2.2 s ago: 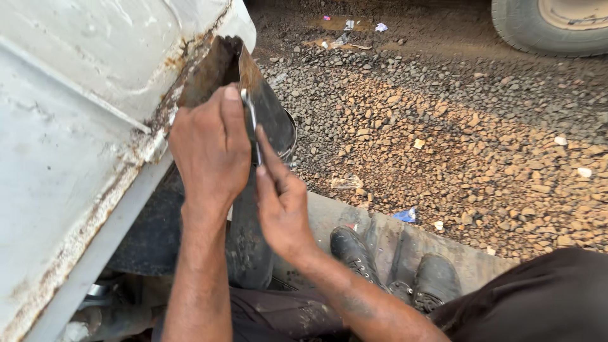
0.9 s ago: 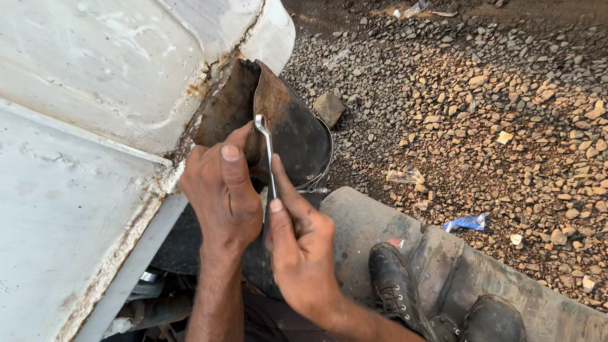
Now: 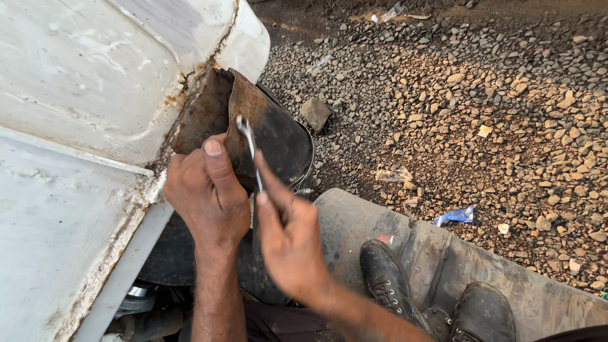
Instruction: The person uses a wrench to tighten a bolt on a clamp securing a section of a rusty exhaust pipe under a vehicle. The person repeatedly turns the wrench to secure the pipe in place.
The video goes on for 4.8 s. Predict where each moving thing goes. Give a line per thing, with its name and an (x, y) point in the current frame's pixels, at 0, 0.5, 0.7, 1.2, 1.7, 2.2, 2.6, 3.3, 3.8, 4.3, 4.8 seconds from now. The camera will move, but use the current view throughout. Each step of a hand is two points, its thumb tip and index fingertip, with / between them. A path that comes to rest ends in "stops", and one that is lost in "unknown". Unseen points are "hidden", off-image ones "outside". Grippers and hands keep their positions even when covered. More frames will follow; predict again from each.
silver ring wrench: (257, 173) (276, 141) (275, 159) (276, 138) (281, 130) (284, 128) (291, 126) (303, 115) (296, 129) (303, 124) (298, 139)
left hand: (209, 142)/(234, 138) (215, 143)/(236, 149) (213, 143)/(235, 151) (210, 141)/(232, 151) (210, 145)/(229, 145) stops
right hand: (264, 190)/(262, 148) (275, 163)/(274, 125) (273, 173)/(274, 134) (275, 157)/(271, 111) (287, 144)/(292, 100) (285, 143)/(290, 99) (289, 143)/(288, 104) (304, 142)/(302, 101) (301, 147)/(297, 113) (302, 145)/(299, 111) (305, 156)/(299, 131)

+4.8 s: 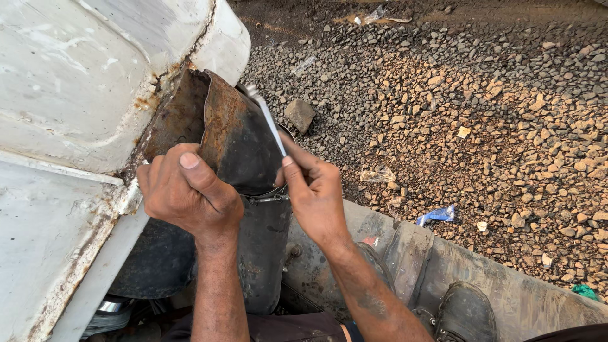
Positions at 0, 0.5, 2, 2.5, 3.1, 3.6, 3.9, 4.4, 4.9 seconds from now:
silver ring wrench: (279, 143) (278, 142) (281, 136) (272, 140) (253, 175) (238, 198) (238, 184) stops
left hand: (182, 155)/(206, 151) (181, 155)/(205, 151) (177, 159)/(208, 162) (177, 158)/(207, 162) (170, 176)/(201, 181) (149, 203)/(185, 196) (154, 210)/(189, 198) (145, 226)/(186, 186) (152, 224)/(198, 185)
right hand: (287, 161)/(281, 135) (280, 163)/(277, 135) (275, 160)/(273, 131) (275, 158)/(273, 131) (255, 200)/(256, 166) (240, 222)/(239, 186) (241, 212)/(237, 173) (240, 209)/(235, 170) (240, 205)/(231, 168)

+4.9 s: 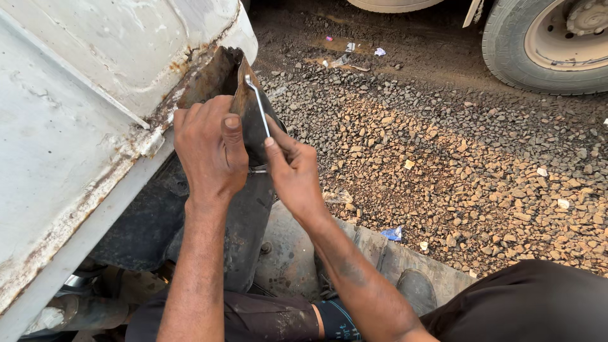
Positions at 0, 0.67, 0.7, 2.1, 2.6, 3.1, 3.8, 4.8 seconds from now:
silver ring wrench: (265, 126) (264, 139) (265, 138) (260, 132) (260, 149) (258, 149) (264, 140) (250, 124)
left hand: (232, 116)/(237, 121) (235, 111)/(239, 113) (234, 111)/(239, 114) (264, 156)/(229, 100) (235, 125)/(232, 99) (228, 114)/(239, 104) (233, 116)/(238, 106) (202, 141)/(180, 109)
right hand: (264, 144)/(259, 118) (264, 149)/(260, 123) (265, 147)/(260, 120) (261, 147)/(258, 113) (262, 164)/(259, 138) (256, 163)/(260, 133) (263, 154)/(267, 127) (249, 142)/(251, 108)

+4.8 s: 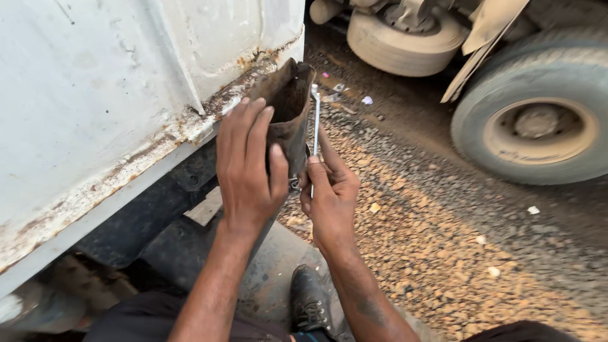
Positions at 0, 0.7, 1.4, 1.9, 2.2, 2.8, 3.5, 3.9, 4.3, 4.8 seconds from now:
silver ring wrench: (316, 141) (336, 94) (326, 69) (345, 20) outside (344, 22) (357, 23) (355, 24) (358, 17) (358, 28)
left hand: (276, 145)/(269, 109) (257, 166)/(230, 129) (263, 164)/(232, 127) (261, 165)/(232, 128) (266, 166)/(233, 129) stops
right hand: (313, 157)/(320, 125) (345, 114)/(341, 98) (334, 64)/(340, 59) (352, 9)/(354, 5) outside outside/(354, 7) outside/(371, 4) outside/(369, 4) outside/(370, 11) outside/(372, 13)

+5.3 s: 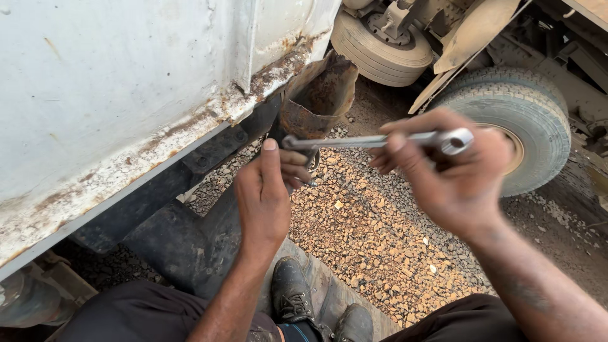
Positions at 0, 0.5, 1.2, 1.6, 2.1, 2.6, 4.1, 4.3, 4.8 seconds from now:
silver ring wrench: (371, 142) (299, 156) (251, 134) (300, 160) (315, 172) (313, 174) (311, 173) (311, 177) (311, 172)
left hand: (270, 146)/(300, 162) (304, 151)/(314, 156) (259, 174)/(276, 187) (311, 159)/(323, 173) (320, 172)/(332, 191) (316, 175)/(328, 191) (312, 174)/(327, 189) (314, 174)/(330, 190) (315, 170)/(332, 186)
right hand: (390, 128)/(388, 133) (303, 193)/(292, 214) (320, 163)/(309, 158) (299, 186)/(286, 184) (313, 189)/(297, 200) (309, 194)/(295, 207) (309, 191)/(302, 201) stops

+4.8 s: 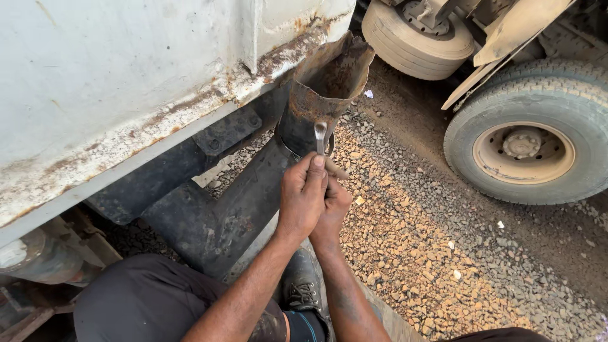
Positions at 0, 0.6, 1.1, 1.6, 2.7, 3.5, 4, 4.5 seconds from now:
silver ring wrench: (319, 159) (327, 156) (324, 155) (317, 152) (312, 155) (300, 144) (308, 138) (298, 146)
left hand: (321, 156)/(339, 174) (331, 156)/(344, 166) (328, 152)/(341, 150) (317, 156)/(332, 159) (307, 154)/(325, 166) (297, 144)/(313, 165) (300, 145)/(317, 169) (290, 145)/(311, 168)
right hand: (316, 176)/(309, 187) (326, 170)/(310, 185) (318, 165)/(306, 177) (315, 169)/(306, 185) (314, 169)/(303, 182) (306, 167)/(293, 178) (313, 169)/(293, 178) (304, 169)/(288, 182)

